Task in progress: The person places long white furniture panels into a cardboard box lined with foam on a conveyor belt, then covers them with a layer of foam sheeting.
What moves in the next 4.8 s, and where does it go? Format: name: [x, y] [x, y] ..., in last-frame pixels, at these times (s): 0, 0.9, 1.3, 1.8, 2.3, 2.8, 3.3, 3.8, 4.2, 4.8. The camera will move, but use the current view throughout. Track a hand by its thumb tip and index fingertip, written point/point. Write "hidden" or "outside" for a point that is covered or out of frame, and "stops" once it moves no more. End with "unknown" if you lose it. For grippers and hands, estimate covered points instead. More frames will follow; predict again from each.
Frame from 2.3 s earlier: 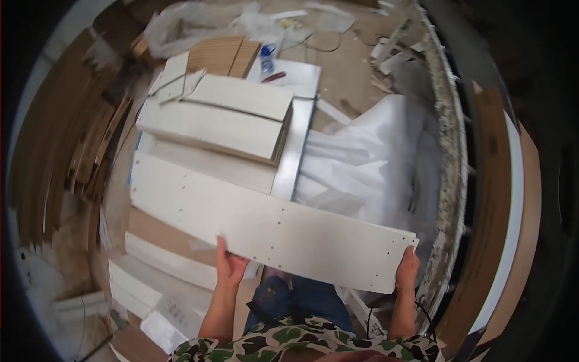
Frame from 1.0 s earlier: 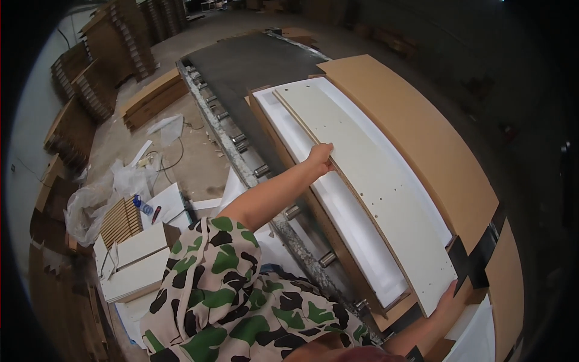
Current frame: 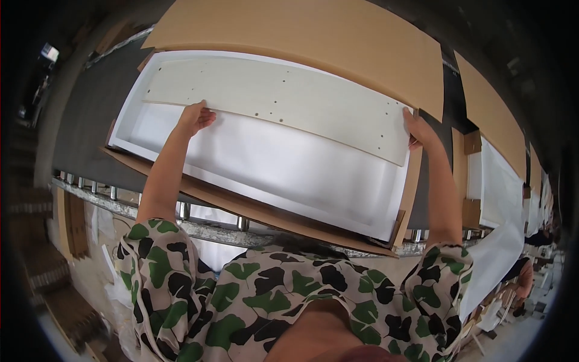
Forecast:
long white drilled panel: [279, 95] [281, 100] [309, 101] [309, 101] [309, 101] [309, 101] hidden hidden hidden hidden
left hand: [205, 98]/[209, 109] [224, 111]/[222, 91] [204, 154]/[184, 159] [222, 176]/[198, 178] [236, 158]/[233, 154] [403, 290]/[402, 289] [420, 308]/[419, 306] [413, 276]/[411, 272] [415, 289]/[413, 285] [437, 278]/[435, 274]
right hand: [407, 106]/[409, 122] [355, 150]/[358, 131] [351, 228]/[357, 198] [376, 227]/[376, 211] [375, 239]/[392, 226] [370, 324]/[370, 323] [371, 336]/[369, 334] [366, 331]/[365, 330] [363, 332]/[359, 336] [359, 327]/[354, 329]

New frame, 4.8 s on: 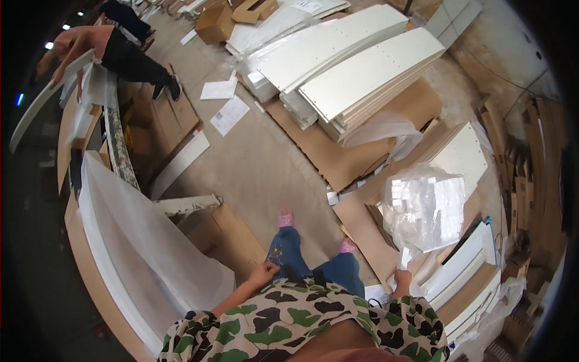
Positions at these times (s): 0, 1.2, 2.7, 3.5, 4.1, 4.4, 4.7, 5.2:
long white drilled panels: [375, 68] [387, 52] [330, 25] [331, 19] [337, 39] [325, 86] [330, 131] [376, 350]
small white foam block: [404, 260] [367, 117] [306, 88] [303, 90] [301, 176] [296, 211] [309, 279] outside
left hand: [277, 268]/[275, 268] [321, 100]/[317, 89] [283, 75]/[279, 71] [300, 54]/[295, 65] [309, 93]/[308, 113] [325, 69]/[334, 86] [332, 90]/[340, 103] [481, 243]/[478, 249]
right hand: [396, 271]/[401, 271] [353, 120]/[357, 127] [293, 93]/[300, 99] [290, 93]/[294, 98] [290, 163]/[301, 160] [288, 190]/[293, 193] [296, 264]/[300, 263] [256, 360]/[264, 359]

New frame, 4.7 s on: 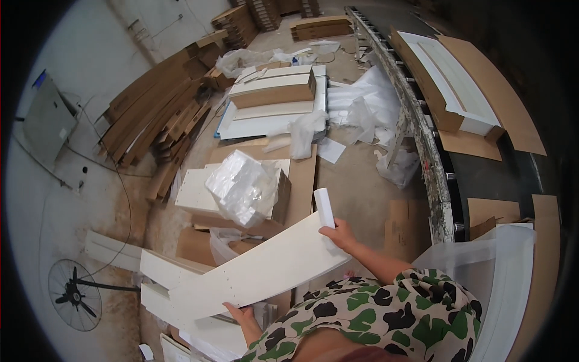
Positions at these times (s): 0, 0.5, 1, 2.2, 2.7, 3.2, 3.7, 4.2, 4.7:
long white drilled panels: [237, 282] [279, 148] [380, 65] [436, 74] [433, 74] [442, 86] [442, 87] [435, 69] [435, 69]
small white foam block: [325, 213] [414, 154] [485, 147] [490, 141] [477, 142] [484, 144] [477, 165] hidden hidden
left hand: [223, 302]/[229, 293] [200, 168]/[207, 160] [346, 60]/[351, 65] [426, 58]/[428, 62] [434, 56]/[434, 59] [433, 85]/[433, 86] [432, 90]/[437, 90] [428, 57]/[429, 57] [342, 108]/[338, 112]
right hand: [323, 230]/[326, 228] [408, 161]/[404, 159] [481, 146]/[478, 149] [489, 135]/[490, 142] [478, 136]/[478, 144] [482, 135]/[488, 152] [467, 164]/[468, 167] [474, 141]/[479, 147] [424, 57]/[424, 55]

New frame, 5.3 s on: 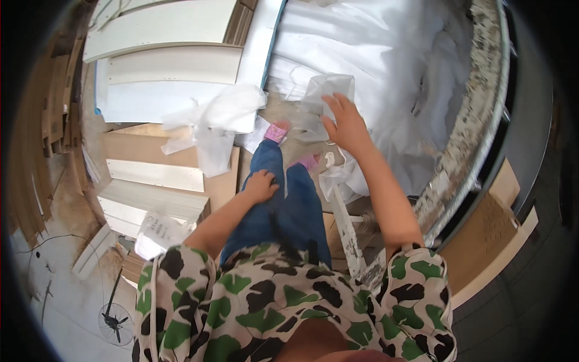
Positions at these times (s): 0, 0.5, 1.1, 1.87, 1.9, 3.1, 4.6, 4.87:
large translucent foam sheet: hidden hidden [419, 137] [379, 178] [381, 180] [350, 185] [359, 238] [350, 261]
small translucent foam scrap: [324, 104] [336, 113] hidden hidden hidden hidden hidden hidden
left hand: [277, 187]/[274, 175] [289, 187]/[286, 181] [282, 186]/[281, 179] [283, 181]/[283, 174] [283, 181]/[283, 175] [328, 109]/[310, 96] [421, 121]/[416, 119] [369, 231]/[372, 224]
right hand: [326, 120]/[327, 98] [347, 124]/[346, 121] [394, 135]/[404, 123] [355, 197]/[356, 196] [349, 198]/[350, 196] [363, 275]/[366, 269] [343, 302]/[343, 289] [321, 308]/[327, 302]

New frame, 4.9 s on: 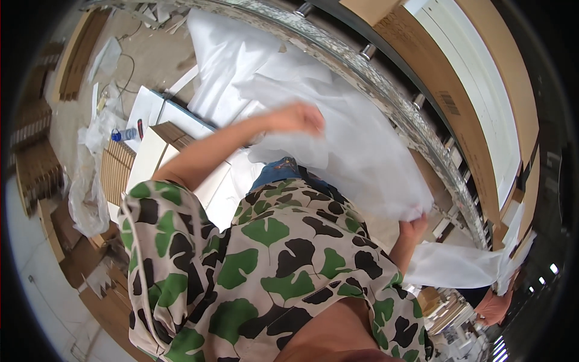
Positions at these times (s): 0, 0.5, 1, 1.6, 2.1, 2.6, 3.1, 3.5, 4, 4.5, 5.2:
large translucent foam sheet: [353, 149] [321, 145] [397, 205] [449, 234] [464, 227] [456, 164] [462, 218] [470, 251] [413, 204] [406, 254] [400, 274]
left hand: [311, 124]/[316, 117] [220, 128]/[215, 127] [313, 182]/[309, 168] [489, 76]/[506, 81] [442, 111]/[449, 80] unknown
right hand: [425, 205]/[421, 195] [385, 184]/[379, 183] [454, 236]/[454, 227] [477, 306]/[483, 298] [485, 277]/[486, 272] [493, 344]/[494, 339] [506, 240]/[505, 244] [506, 252]/[504, 244] [447, 289]/[447, 273] [463, 297]/[466, 284] [470, 303]/[470, 293]

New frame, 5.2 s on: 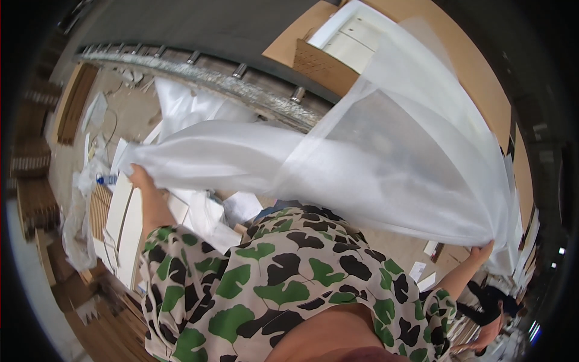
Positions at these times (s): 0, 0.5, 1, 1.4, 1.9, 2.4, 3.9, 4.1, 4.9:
large translucent foam sheet: [380, 163] [433, 158] [452, 156] [459, 141] [428, 129] [423, 129] [426, 129] [415, 126] [425, 115]
left hand: [133, 160]/[136, 170] [360, 89]/[353, 99] [332, 47]/[320, 48] [402, 53]/[402, 43] [340, 43]/[337, 44] [377, 40]/[378, 34] [419, 72]/[413, 63] [419, 72]/[410, 61] [295, 133]/[287, 133]
right hand: [492, 238]/[487, 232] [511, 232]/[505, 219] [496, 219]/[492, 226] [492, 164]/[496, 160] [485, 165]/[487, 165] [484, 180]/[489, 174] [468, 125]/[470, 122] [466, 121]/[468, 121] [448, 94]/[444, 82]

